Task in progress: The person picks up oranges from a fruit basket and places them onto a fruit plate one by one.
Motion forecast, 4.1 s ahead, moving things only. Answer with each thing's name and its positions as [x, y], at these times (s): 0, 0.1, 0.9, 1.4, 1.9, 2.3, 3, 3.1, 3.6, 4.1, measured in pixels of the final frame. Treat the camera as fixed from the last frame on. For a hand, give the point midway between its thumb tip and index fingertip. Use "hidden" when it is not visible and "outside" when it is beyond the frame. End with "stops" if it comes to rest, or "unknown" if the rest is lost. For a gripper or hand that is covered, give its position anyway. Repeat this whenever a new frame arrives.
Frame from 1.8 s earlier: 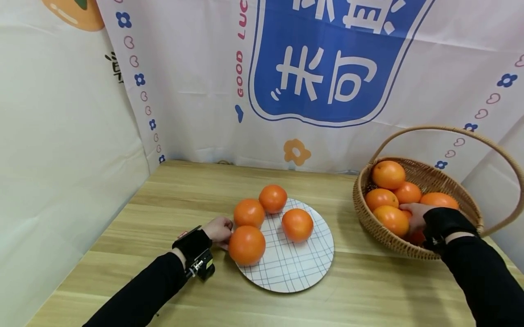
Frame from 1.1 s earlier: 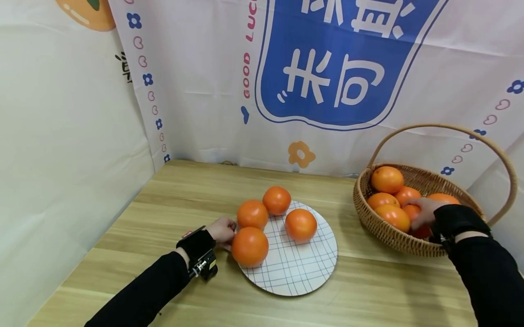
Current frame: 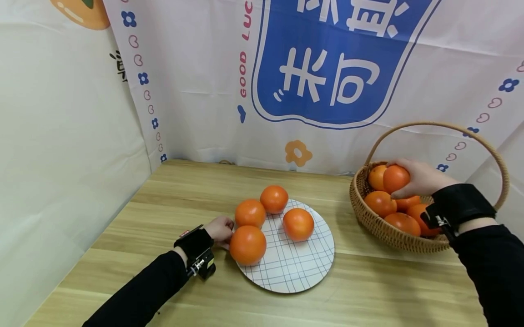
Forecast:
orange: [396, 179] [390, 176] [296, 221] [277, 236] [277, 236] [277, 238] [278, 234] [279, 232] stops
orange: [298, 224] [298, 224] [300, 220] [301, 218] [307, 214] stops
right hand: [377, 183] [372, 182] [282, 223] [263, 240] [264, 240] [262, 241] [263, 236] [265, 232] [313, 183] [373, 165]

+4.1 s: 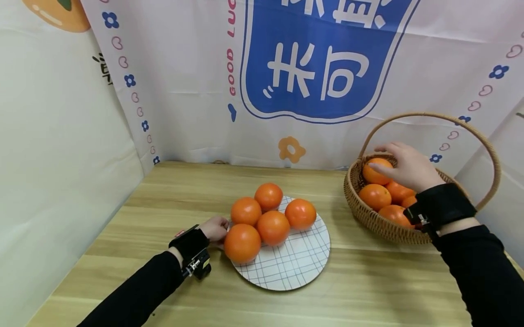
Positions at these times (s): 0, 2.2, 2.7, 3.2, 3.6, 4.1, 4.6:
orange: hidden hidden hidden hidden [415, 186] [398, 170] [348, 181]

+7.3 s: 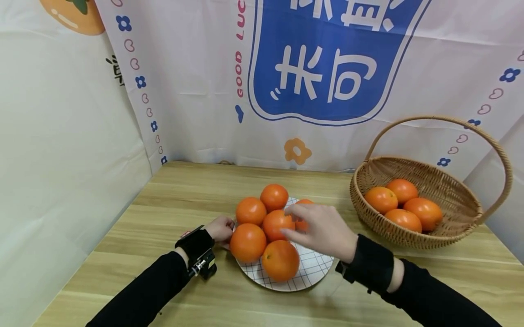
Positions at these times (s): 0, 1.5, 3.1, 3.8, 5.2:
orange: [381, 201] [381, 201] hidden [375, 189] [320, 237]
right hand: [278, 224] [361, 175] unknown

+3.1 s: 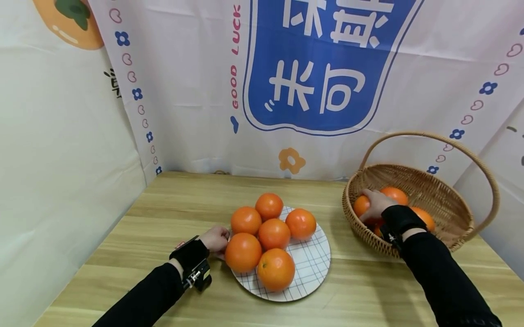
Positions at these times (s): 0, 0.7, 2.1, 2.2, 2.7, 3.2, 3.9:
orange: hidden [366, 195] [314, 243] [313, 241] [306, 236] [302, 237] [314, 240]
orange: [300, 224] [300, 224] [299, 222] [298, 220] [296, 210] stops

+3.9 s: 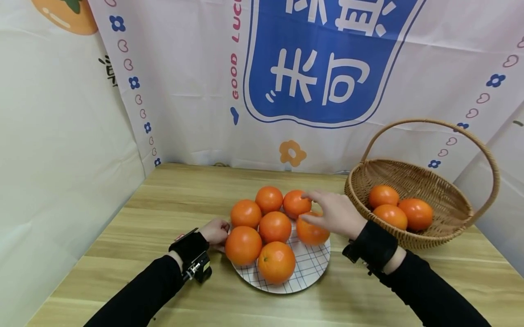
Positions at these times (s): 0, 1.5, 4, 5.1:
orange: [415, 213] [415, 213] hidden [365, 178]
right hand: [294, 207] [401, 165] unknown

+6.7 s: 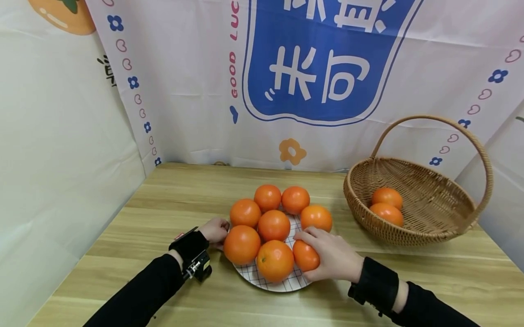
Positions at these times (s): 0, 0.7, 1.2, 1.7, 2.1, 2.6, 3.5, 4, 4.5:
right hand: [292, 256] [285, 254] [285, 255] [289, 233] [315, 181] [357, 153] [366, 193] [365, 218] [365, 221]

